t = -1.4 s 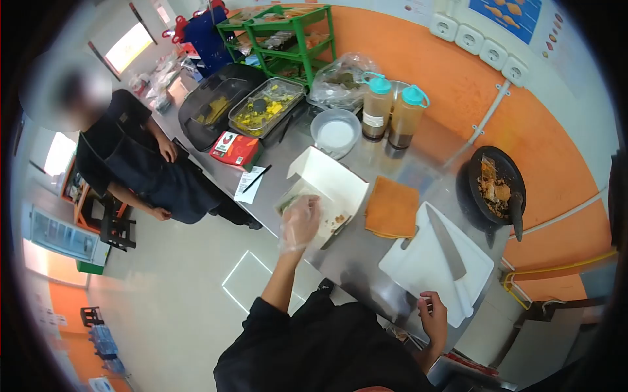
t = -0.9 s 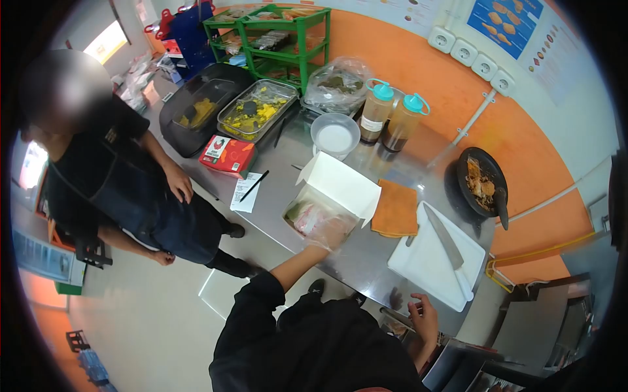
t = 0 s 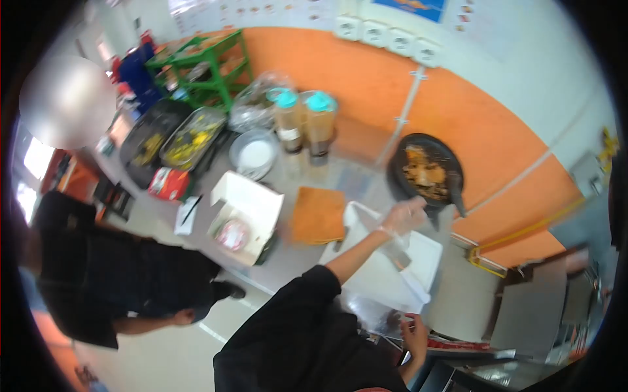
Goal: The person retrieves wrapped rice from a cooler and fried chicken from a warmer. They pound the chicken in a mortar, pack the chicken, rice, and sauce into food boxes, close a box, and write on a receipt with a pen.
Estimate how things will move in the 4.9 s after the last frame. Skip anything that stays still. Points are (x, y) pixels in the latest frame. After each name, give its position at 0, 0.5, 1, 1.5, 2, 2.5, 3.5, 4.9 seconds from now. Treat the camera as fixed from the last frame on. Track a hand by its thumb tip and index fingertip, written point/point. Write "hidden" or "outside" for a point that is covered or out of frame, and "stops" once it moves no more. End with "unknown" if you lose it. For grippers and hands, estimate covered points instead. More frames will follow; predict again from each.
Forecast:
white paper food box: (245, 218) (245, 218) (245, 217) (231, 215) (205, 208) stops
paper-wrapped rice portion: (233, 234) (233, 234) (229, 236) (224, 235) (206, 228) stops
left hand: (419, 214)/(418, 200) (206, 242)/(211, 242) (212, 229)/(213, 224) (194, 226)/(194, 231) (182, 230)/(181, 236) stops
right hand: (400, 320)/(403, 315) (277, 270)/(282, 269) (286, 228)/(292, 232) (259, 176)/(273, 164) (248, 174)/(267, 163) (252, 177)/(268, 169) (255, 165)/(272, 147) (262, 143)/(263, 139)

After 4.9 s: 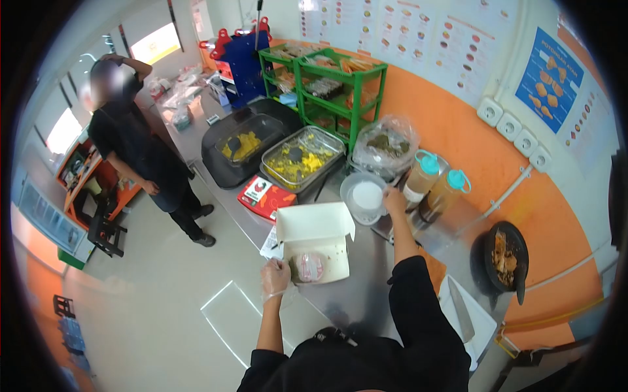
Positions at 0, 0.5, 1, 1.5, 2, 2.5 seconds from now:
right hand: (383, 194)/(384, 190) (377, 194)/(377, 186) (387, 201)/(390, 195) (390, 203)/(395, 201) (360, 233)/(359, 239) (362, 231)/(363, 235)

